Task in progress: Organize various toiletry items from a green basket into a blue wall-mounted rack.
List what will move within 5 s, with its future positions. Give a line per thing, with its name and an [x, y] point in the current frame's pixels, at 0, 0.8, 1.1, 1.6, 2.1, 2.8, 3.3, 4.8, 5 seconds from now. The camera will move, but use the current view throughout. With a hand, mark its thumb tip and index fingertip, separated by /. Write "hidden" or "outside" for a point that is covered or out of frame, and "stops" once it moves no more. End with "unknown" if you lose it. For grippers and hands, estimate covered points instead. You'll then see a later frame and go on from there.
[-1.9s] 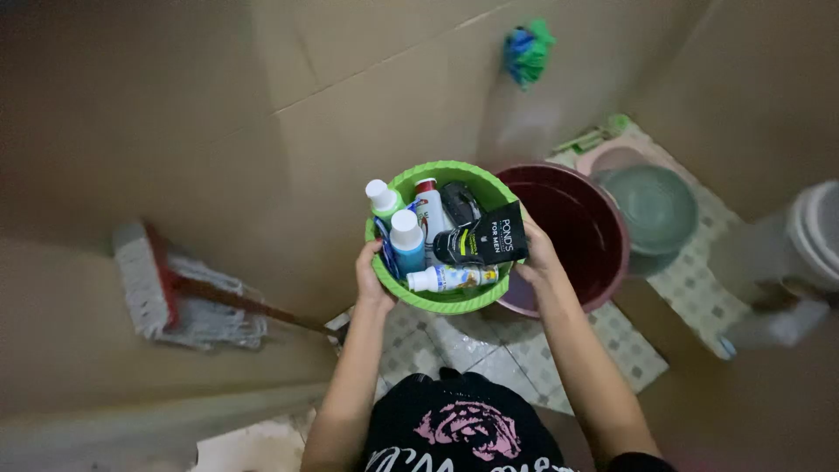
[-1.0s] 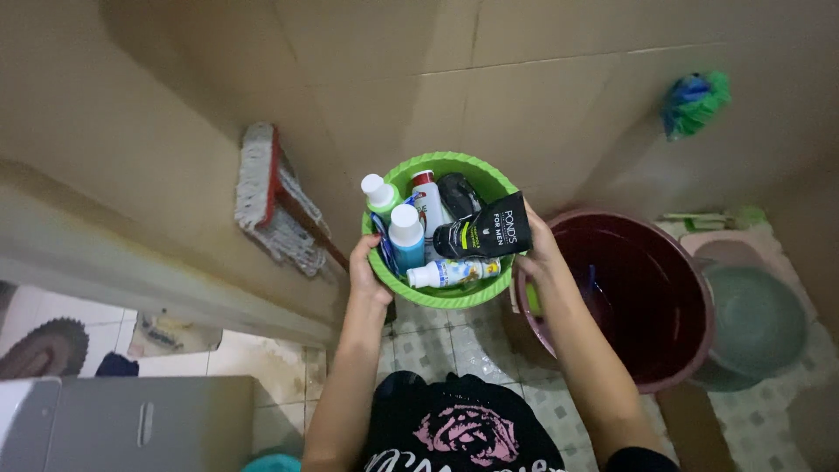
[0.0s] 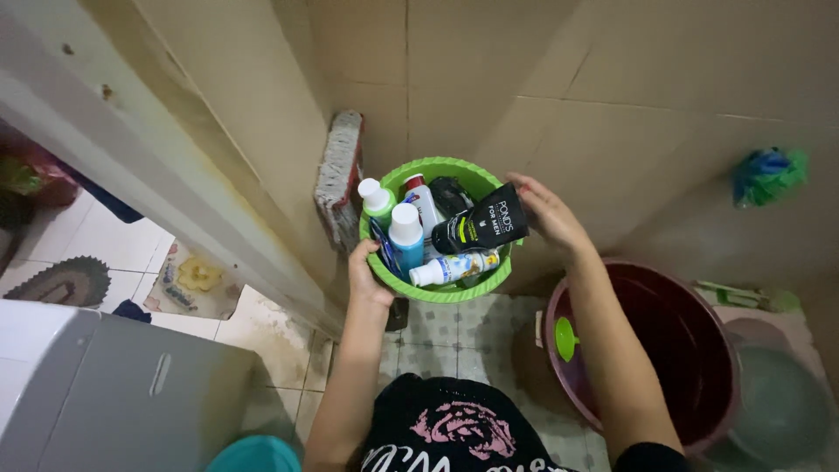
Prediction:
green plastic basket: [437, 229] [448, 223] [450, 221] [450, 220] [448, 218] [455, 219] [456, 221] [443, 182] [440, 172]
blue bottle with white cap: [408, 239] [421, 229] [419, 226] [422, 223] [427, 208] [453, 170] [470, 125] outside outside
white shampoo bottle with red cap: [422, 205] [429, 184] [431, 181] [430, 179] [435, 199] [443, 227] [439, 210] [423, 163] [419, 154]
green bottle with white cap: [379, 203] [393, 194] [397, 192] [396, 191] [393, 193] [401, 197] [401, 198] [382, 154] [378, 145]
left hand: [376, 244]/[391, 227] [391, 232]/[402, 217] [394, 230]/[405, 214] [394, 228]/[403, 212] [390, 226]/[400, 214] [393, 224]/[404, 214] [392, 224]/[408, 207] [372, 179]/[390, 166] [372, 173]/[388, 162]
right hand: [521, 191]/[506, 177] [432, 207]/[426, 178] [419, 222]/[421, 193] [414, 219]/[421, 190] [434, 187]/[439, 157] [482, 147]/[477, 110] [511, 103]/[507, 53] outside outside

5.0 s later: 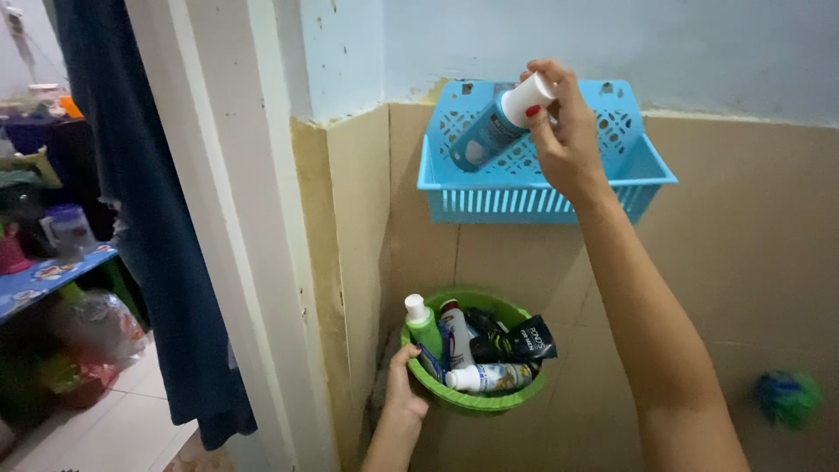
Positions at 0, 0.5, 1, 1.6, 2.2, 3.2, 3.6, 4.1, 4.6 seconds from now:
green plastic basket: [473, 351] [465, 346] [465, 343] [466, 343] [465, 346] [477, 358] [484, 366] [488, 374] [490, 383]
blue bottle with white cap: [498, 126] [463, 146] [448, 157] [446, 152] [452, 156] [452, 156] [452, 156] hidden hidden
white shampoo bottle with red cap: [456, 336] [447, 332] [447, 328] [450, 326] [448, 329] [460, 342] [468, 351] [472, 358] [477, 371]
green bottle with white cap: [423, 328] [415, 325] [415, 321] [418, 318] [416, 321] [427, 335] [433, 344] [440, 356] [444, 364]
left hand: [419, 349]/[430, 342] [410, 344]/[424, 335] [410, 341]/[423, 333] [415, 339]/[424, 335] [411, 340]/[424, 332] [420, 357]/[432, 343] [427, 367]/[441, 354] [430, 374]/[441, 361] [435, 383]/[449, 370]
right hand: [533, 106]/[532, 68] [482, 119]/[469, 89] [453, 128]/[439, 102] [452, 135]/[452, 83] [484, 136]/[483, 85] [542, 211]/[541, 173] [536, 251]/[533, 218] [504, 301]/[498, 282] [472, 344]/[483, 328]

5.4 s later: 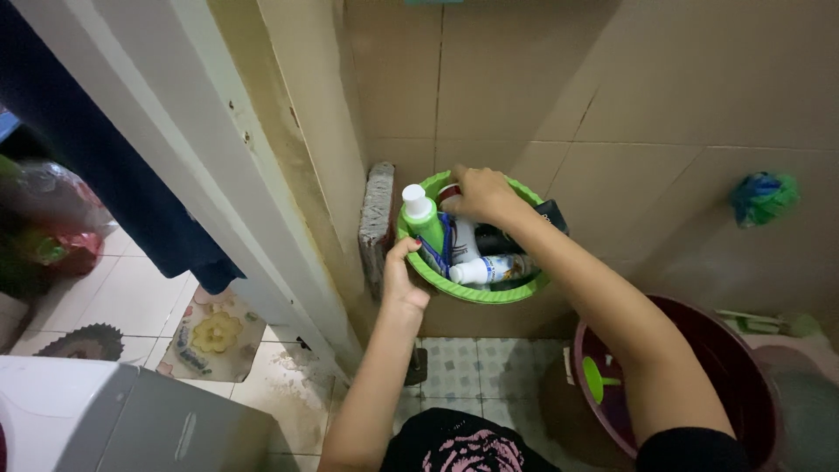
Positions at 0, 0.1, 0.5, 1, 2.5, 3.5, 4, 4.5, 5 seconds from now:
green plastic basket: [472, 237] [472, 238] [470, 234] [463, 230] [458, 227] [451, 222] [451, 213] [465, 190] [464, 182]
white shampoo bottle with red cap: [460, 227] [461, 226] [463, 219] [457, 204] [479, 150] [517, 70] outside outside outside
green bottle with white cap: [422, 220] [423, 221] [427, 222] [411, 211] [417, 216] [410, 208] [411, 196] [423, 171] [422, 167]
left hand: [416, 241]/[426, 228] [417, 242]/[426, 228] [414, 242]/[424, 228] [406, 240]/[417, 228] [395, 236]/[408, 222] [387, 229]/[403, 208] [388, 213]/[402, 198] [400, 190]/[412, 177] [399, 184]/[409, 178]
right hand: [446, 207]/[454, 180] [445, 208]/[454, 179] [450, 192]/[464, 173] [457, 175]/[466, 149] [496, 126]/[510, 90] [557, 48]/outside outside outside outside

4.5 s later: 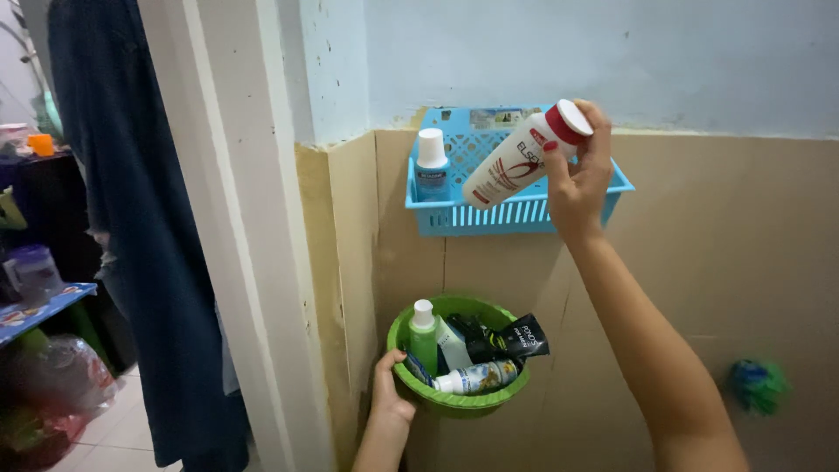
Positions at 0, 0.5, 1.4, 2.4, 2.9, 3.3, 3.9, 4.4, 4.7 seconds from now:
green plastic basket: [459, 354] [458, 347] [457, 345] [453, 344] [454, 344] [454, 344] [463, 352] [473, 366] [477, 372]
white shampoo bottle with red cap: [523, 156] [507, 120] [441, 133] [427, 133] stops
green bottle with white cap: [423, 337] [423, 334] [421, 332] [417, 331] [420, 331] [420, 329] [427, 337] [438, 349] [441, 355]
left hand: [403, 353]/[414, 343] [403, 349]/[411, 344] [398, 343]/[412, 336] [396, 342]/[407, 339] [397, 344]/[408, 339] [398, 341]/[409, 338] [405, 349]/[420, 340] [416, 360]/[429, 354] [420, 369]/[432, 360]
right hand: [550, 145]/[575, 103] [527, 108]/[544, 68] [444, 127]/[443, 98] [433, 135]/[436, 99] [440, 134]/[448, 95] [459, 131]/[462, 91] [501, 160]/[504, 115] [519, 222]/[516, 181] [521, 256]/[518, 217]

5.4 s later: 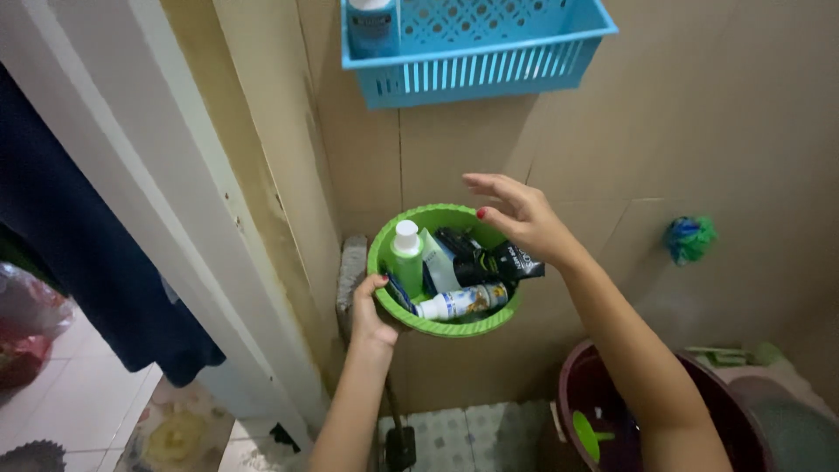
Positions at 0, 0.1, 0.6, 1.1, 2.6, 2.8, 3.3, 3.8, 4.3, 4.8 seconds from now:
green plastic basket: [444, 269] [445, 271] [443, 280] [449, 288] [443, 293] [439, 289] [434, 283] [439, 281] [438, 280] [427, 275]
green bottle with white cap: [406, 260] [407, 262] [409, 270] [417, 277] [418, 267] [423, 258] [437, 235] [452, 215] [462, 184] [464, 131]
left hand: [385, 277]/[398, 263] [384, 280]/[397, 267] [387, 289]/[400, 277] [395, 295]/[405, 284] [389, 299]/[400, 285] [385, 296]/[396, 280] [380, 292]/[392, 279] [386, 288]/[397, 272] [383, 285]/[393, 271] [373, 281]/[384, 265]
right hand: [479, 211]/[466, 178] [478, 224]/[464, 195] [471, 270]/[456, 248] [445, 270]/[432, 237] [423, 243]/[419, 227] [432, 231]/[429, 217] [449, 206]/[453, 193] [468, 185]/[473, 173] [484, 154]/[491, 142] [496, 89]/[506, 75]

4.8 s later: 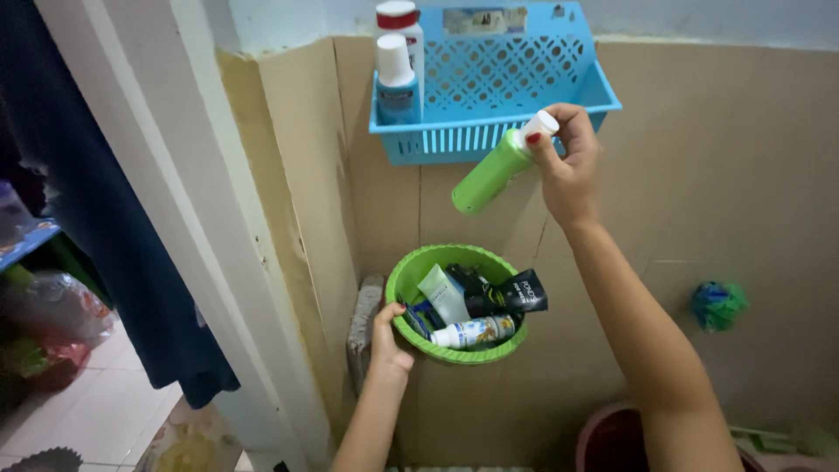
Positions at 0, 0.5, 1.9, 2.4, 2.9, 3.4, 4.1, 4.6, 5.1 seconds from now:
green plastic basket: [456, 304] [453, 302] [447, 295] [447, 295] [448, 293] [449, 294] [457, 301] [468, 305] [475, 314]
green bottle with white cap: [501, 165] [504, 102] [447, 85] [441, 89] stops
left hand: [403, 306]/[415, 292] [398, 301]/[410, 291] [391, 294]/[408, 288] [392, 292]/[406, 286] [393, 292]/[408, 285] [393, 293]/[408, 286] [402, 301]/[419, 289] [412, 308]/[426, 297] [419, 317]/[435, 307]
right hand: [533, 129]/[543, 117] [546, 56]/[556, 49] [437, 46]/[459, 39] [427, 51]/[452, 40] [428, 57]/[454, 32] [442, 68]/[466, 41] [477, 152]/[482, 135] [485, 204]/[486, 191] [475, 257]/[475, 253]

